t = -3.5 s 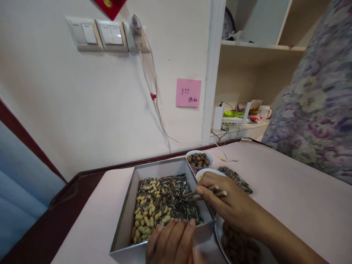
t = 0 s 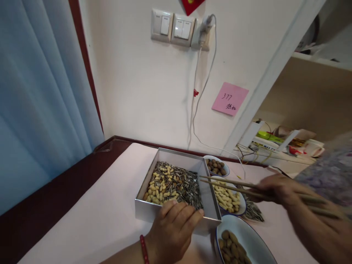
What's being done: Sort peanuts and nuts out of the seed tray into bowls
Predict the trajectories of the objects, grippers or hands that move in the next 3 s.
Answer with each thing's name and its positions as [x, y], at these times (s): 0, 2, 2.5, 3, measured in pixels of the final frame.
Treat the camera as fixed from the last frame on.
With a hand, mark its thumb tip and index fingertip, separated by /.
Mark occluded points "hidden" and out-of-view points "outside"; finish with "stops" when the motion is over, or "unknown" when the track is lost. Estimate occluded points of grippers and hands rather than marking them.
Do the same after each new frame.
left hand: [194, 225]/[203, 213] outside/[221, 248] unknown

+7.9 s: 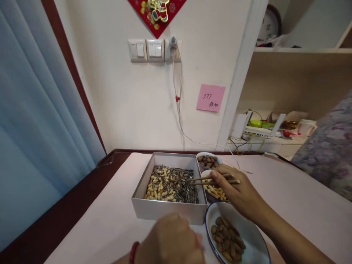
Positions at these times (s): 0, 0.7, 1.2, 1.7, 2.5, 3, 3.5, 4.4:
pair of wooden chopsticks: [212, 180] [204, 173] [293, 169] [267, 170] [197, 169] [245, 170] [316, 189] [198, 169]
left hand: [191, 229]/[188, 246] [178, 207]/[180, 198] [176, 205]/[179, 197] unknown
right hand: [212, 172]/[213, 183] [204, 166]/[208, 179] [285, 162]/[271, 163] [273, 164]/[261, 169] [195, 161]/[200, 171] [247, 166]/[239, 173] [319, 185]/[303, 185] [195, 163]/[199, 173]

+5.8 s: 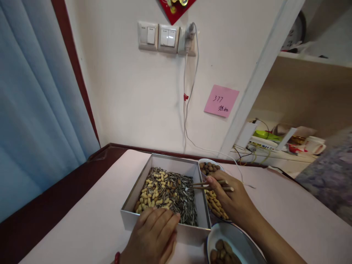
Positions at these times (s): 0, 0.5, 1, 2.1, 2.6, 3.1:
pair of wooden chopsticks: [210, 186] [249, 197] [316, 215] [205, 187] [240, 198] [303, 217]

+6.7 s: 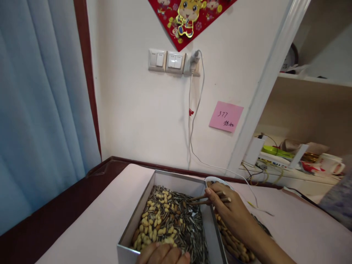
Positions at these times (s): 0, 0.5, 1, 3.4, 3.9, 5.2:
pair of wooden chopsticks: [209, 199] [243, 210] hidden outside [216, 209] outside
right hand: [207, 188]/[210, 203] [248, 202]/[241, 214] unknown

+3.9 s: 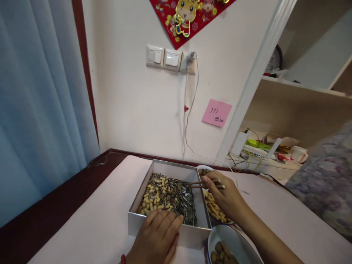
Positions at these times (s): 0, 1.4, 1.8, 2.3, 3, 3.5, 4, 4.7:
pair of wooden chopsticks: [203, 184] [338, 236] [293, 212] [198, 182] [196, 182] [196, 180] [288, 202] [264, 195]
right hand: [204, 176]/[205, 186] [335, 233]/[321, 229] [291, 205]/[277, 208] [196, 174]/[199, 185] [191, 175]/[194, 180] [192, 174]/[195, 180] [289, 197]/[274, 198] [264, 191]/[254, 194]

